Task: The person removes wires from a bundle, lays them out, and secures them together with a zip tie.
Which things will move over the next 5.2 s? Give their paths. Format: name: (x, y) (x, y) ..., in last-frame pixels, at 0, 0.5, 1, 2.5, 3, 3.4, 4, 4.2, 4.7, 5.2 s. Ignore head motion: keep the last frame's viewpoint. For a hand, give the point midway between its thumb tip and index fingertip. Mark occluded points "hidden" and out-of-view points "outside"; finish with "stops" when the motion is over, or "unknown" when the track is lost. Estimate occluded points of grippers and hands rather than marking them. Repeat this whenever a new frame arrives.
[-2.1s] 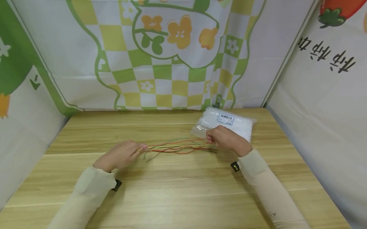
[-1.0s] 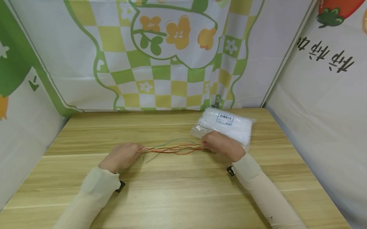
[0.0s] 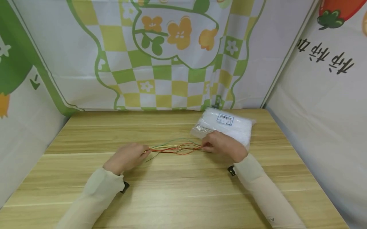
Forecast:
left hand: (145, 154) (151, 154) (159, 154) (170, 153) (161, 154) (148, 154) (138, 157) (137, 156) (138, 154) (142, 151)
right hand: (198, 149) (190, 151) (183, 152) (176, 152) (193, 142) (205, 142) (207, 144) stops

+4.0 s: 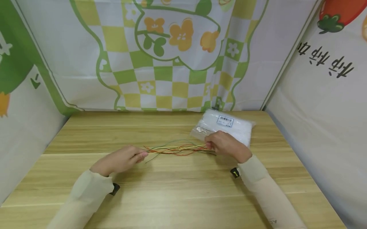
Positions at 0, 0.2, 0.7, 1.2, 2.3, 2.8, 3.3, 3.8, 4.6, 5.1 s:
left hand: (139, 158) (138, 157) (138, 154) (142, 152) (165, 146) (167, 148) (163, 151) (159, 152) stops
right hand: (208, 145) (208, 146) (209, 146) (208, 146) (207, 146) (209, 141) (211, 137) (211, 131) (205, 129) (204, 128)

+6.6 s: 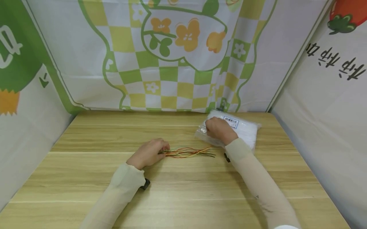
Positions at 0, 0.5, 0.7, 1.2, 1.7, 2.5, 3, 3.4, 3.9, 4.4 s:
white zip tie: hidden (195, 133) (193, 137) (193, 153) (193, 173) (185, 174) (183, 166) (181, 151) (178, 150) (179, 148)
right hand: (206, 130) (198, 135) (195, 137) (194, 148) (189, 169) (185, 181) (182, 174) (180, 167) (177, 165) (177, 165)

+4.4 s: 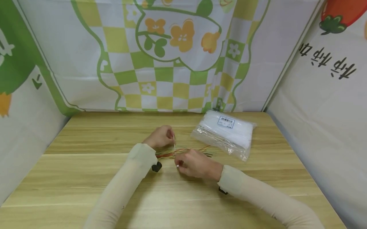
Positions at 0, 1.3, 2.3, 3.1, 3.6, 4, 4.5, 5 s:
right hand: (173, 166) (169, 147) (170, 142) (171, 143) (171, 143) (171, 143) (171, 141) (172, 139)

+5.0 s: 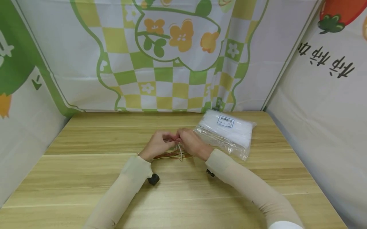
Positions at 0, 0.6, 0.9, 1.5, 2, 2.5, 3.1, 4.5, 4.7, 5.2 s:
bundle of colored wires: (177, 155) (177, 155) (177, 155) (177, 155) (179, 156) (180, 156) (181, 153) (178, 146) (178, 146) (181, 148)
white zip tie: (181, 151) (178, 150) (177, 149) (179, 146) (179, 144) (180, 137) (183, 132) (177, 139) (176, 141) (181, 141)
left hand: (174, 140) (173, 143) (173, 144) (174, 149) (174, 150) (174, 154) (175, 154) (170, 149) (163, 151) (153, 152)
right hand: (172, 139) (176, 138) (171, 136) (174, 132) (173, 141) (173, 130) (179, 139) (181, 149) (188, 149) (193, 149)

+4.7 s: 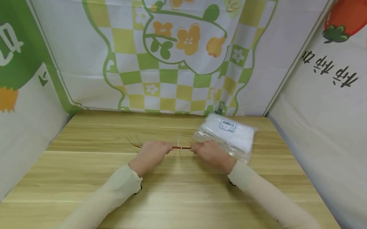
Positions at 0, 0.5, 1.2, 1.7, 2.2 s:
bundle of colored wires: (181, 148) (183, 150) (180, 152) (179, 154) (176, 160)
left hand: (165, 152) (155, 153) (142, 157) (135, 159) (135, 166)
right hand: (190, 151) (195, 152) (199, 153) (200, 155) (197, 158)

